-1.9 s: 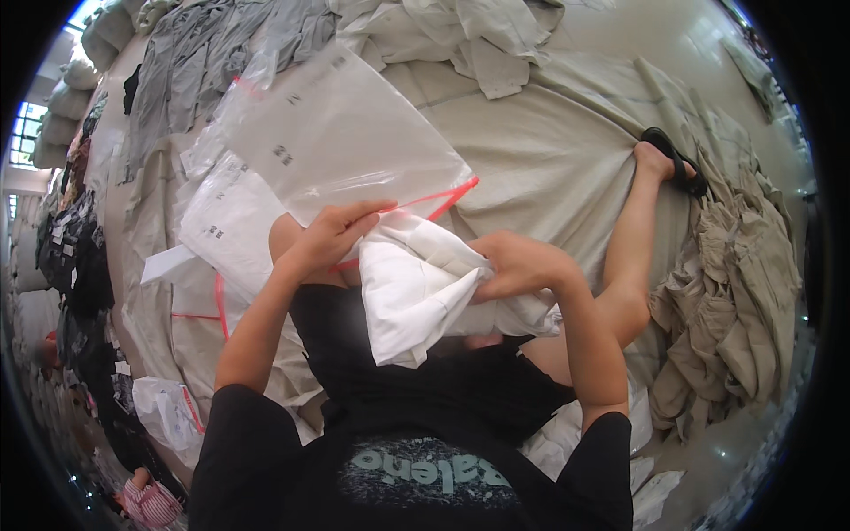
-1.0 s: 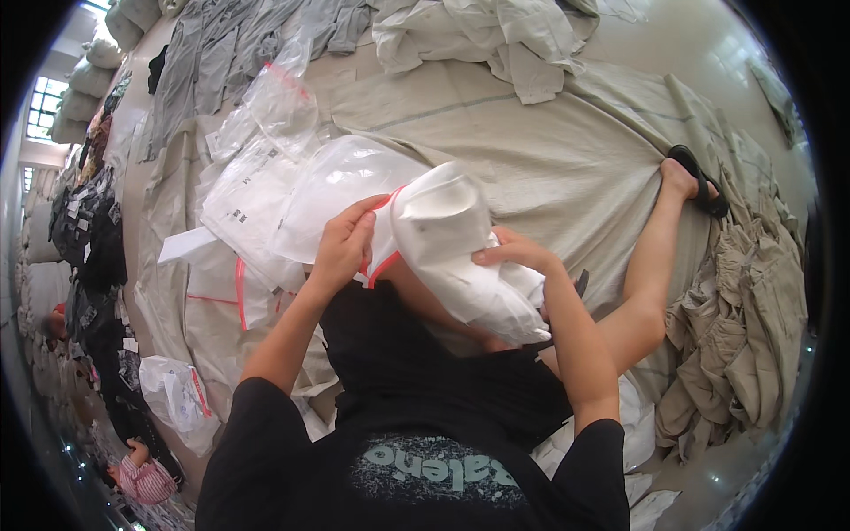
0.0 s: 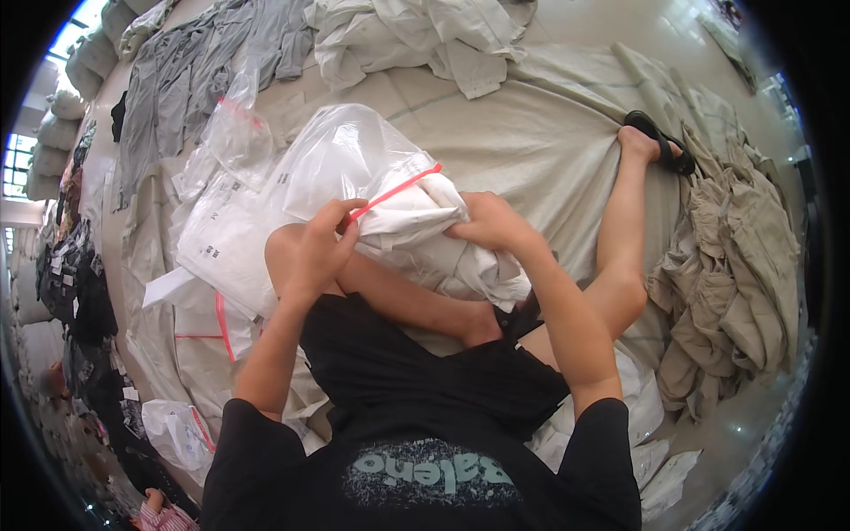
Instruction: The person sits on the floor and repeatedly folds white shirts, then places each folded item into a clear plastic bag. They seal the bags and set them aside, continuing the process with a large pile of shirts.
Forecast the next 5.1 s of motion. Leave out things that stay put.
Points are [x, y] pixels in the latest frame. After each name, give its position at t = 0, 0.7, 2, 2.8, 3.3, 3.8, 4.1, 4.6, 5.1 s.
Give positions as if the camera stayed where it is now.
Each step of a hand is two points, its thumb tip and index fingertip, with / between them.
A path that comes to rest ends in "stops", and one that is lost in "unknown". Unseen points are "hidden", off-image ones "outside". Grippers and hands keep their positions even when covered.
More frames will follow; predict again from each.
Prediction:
folded white shirt: [425, 228] [450, 249] [442, 240] [468, 199] [472, 180] [451, 176] [444, 176] [460, 179] [456, 175]
clear plastic bag with red zipper: [356, 166] [404, 152] [435, 127] [474, 173] [473, 178] [447, 169] [445, 168] [458, 170] [455, 165]
left hand: [356, 224]/[367, 206] [413, 226]/[421, 213] [392, 205]/[392, 197] [426, 250]/[421, 246] [455, 259]/[452, 251] [435, 242]/[430, 236] [439, 247]/[431, 241] [445, 246]/[437, 240] [432, 246]/[426, 240]
right hand: [453, 231]/[447, 210] [454, 237]/[461, 229] [460, 218]/[449, 215] [482, 192]/[493, 184] [480, 190]/[518, 170] [471, 186]/[499, 152] [461, 211]/[476, 173] [479, 211]/[501, 181] [424, 220]/[420, 188]

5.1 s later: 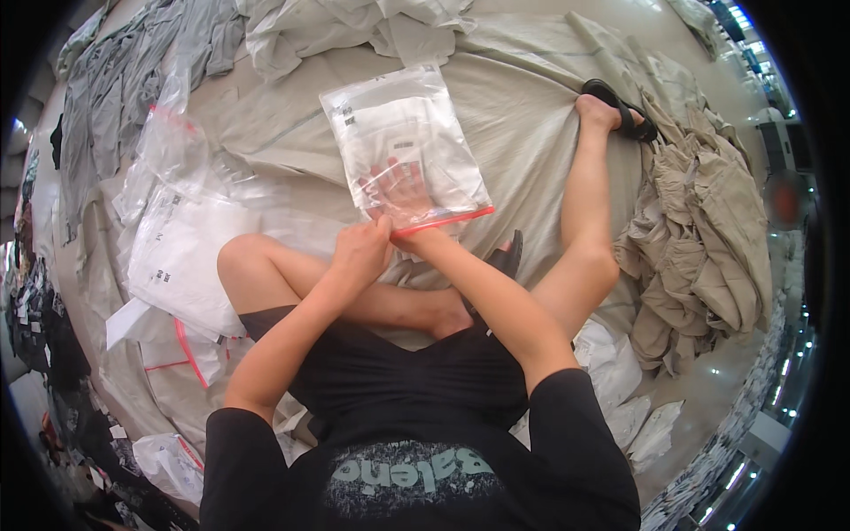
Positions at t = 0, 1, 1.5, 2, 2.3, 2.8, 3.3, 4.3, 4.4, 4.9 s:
folded white shirt: [405, 159] [412, 171] [398, 168] [403, 232] [410, 223] [376, 211] [407, 231] [404, 184] [408, 184] [365, 184]
clear plastic bag with red zipper: [402, 149] [407, 157] [398, 152] [404, 221] [411, 215] [364, 202] [410, 222] [404, 188] [408, 188] [363, 186]
left hand: [387, 239]/[380, 233] [377, 235]/[378, 231] [322, 151]/[321, 147] [256, 142]/[262, 140] [341, 148]/[348, 123] [500, 215]/[503, 209] [348, 168]/[343, 157] [374, 170]/[355, 173] [376, 169]/[358, 174] [305, 145]/[317, 142]
right hand: [375, 210]/[367, 178] [484, 220]/[483, 210] [487, 182]/[491, 174] [549, 161]/[558, 156] [525, 188]/[522, 183] [522, 210]/[518, 199] [535, 184]/[530, 177] [381, 183]/[399, 139] [382, 182]/[400, 139] [441, 189]/[433, 183]

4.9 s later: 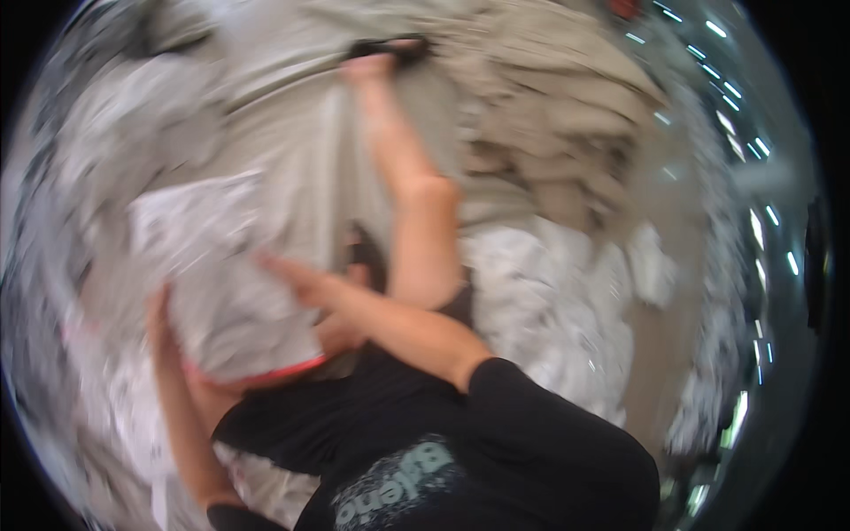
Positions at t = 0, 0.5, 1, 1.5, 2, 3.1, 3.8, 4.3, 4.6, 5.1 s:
folded white shirt: [226, 276] [509, 164] [659, 267] stops
clear plastic bag with red zipper: [226, 279] [508, 166] [659, 267] stops
white long-sleeved shirt: [146, 119] [146, 119] [146, 119] [146, 119] [115, 122] [154, 305] [132, 283] [135, 269] [143, 282] [79, 275]
left hand: [168, 279]/[178, 269] [230, 292]/[232, 287] [234, 284]/[233, 283] [225, 296]/[224, 295] [220, 287]/[217, 285] [175, 395]/[150, 353] [119, 269]/[106, 275] [123, 281]/[102, 270] [124, 302]/[103, 292] [15, 293]/[20, 282]
right hand: [274, 238]/[273, 235] [621, 197]/[598, 213] [593, 246]/[581, 232] [270, 129]/[269, 123] [155, 108]/[163, 97] [234, 343]/[233, 309] [185, 253]/[195, 226] [177, 214]/[181, 176] [183, 223]/[174, 215] [87, 127]/[87, 109]

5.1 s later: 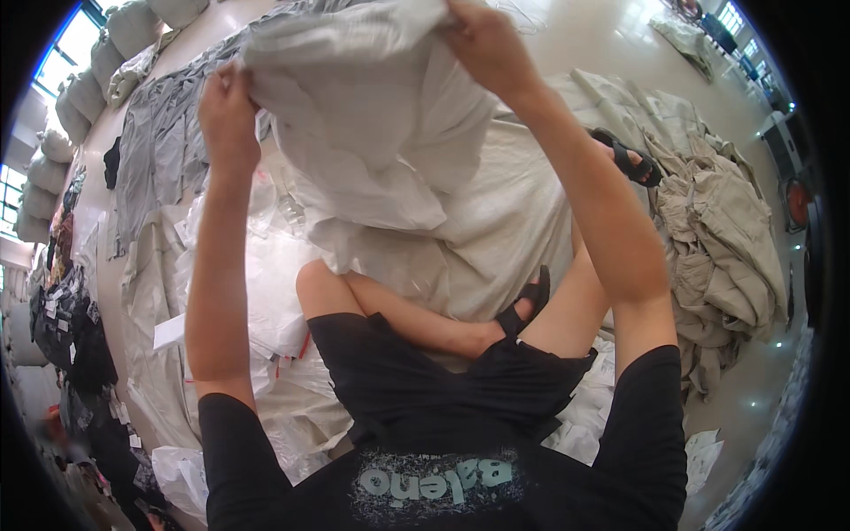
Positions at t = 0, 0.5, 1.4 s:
white long-sleeved shirt: [372, 119] [359, 131] [375, 138]
left hand: [244, 72]/[253, 72] [252, 89]/[236, 75] [238, 40]/[236, 21]
right hand: [435, 37]/[439, 25] [514, 44]/[508, 39] outside

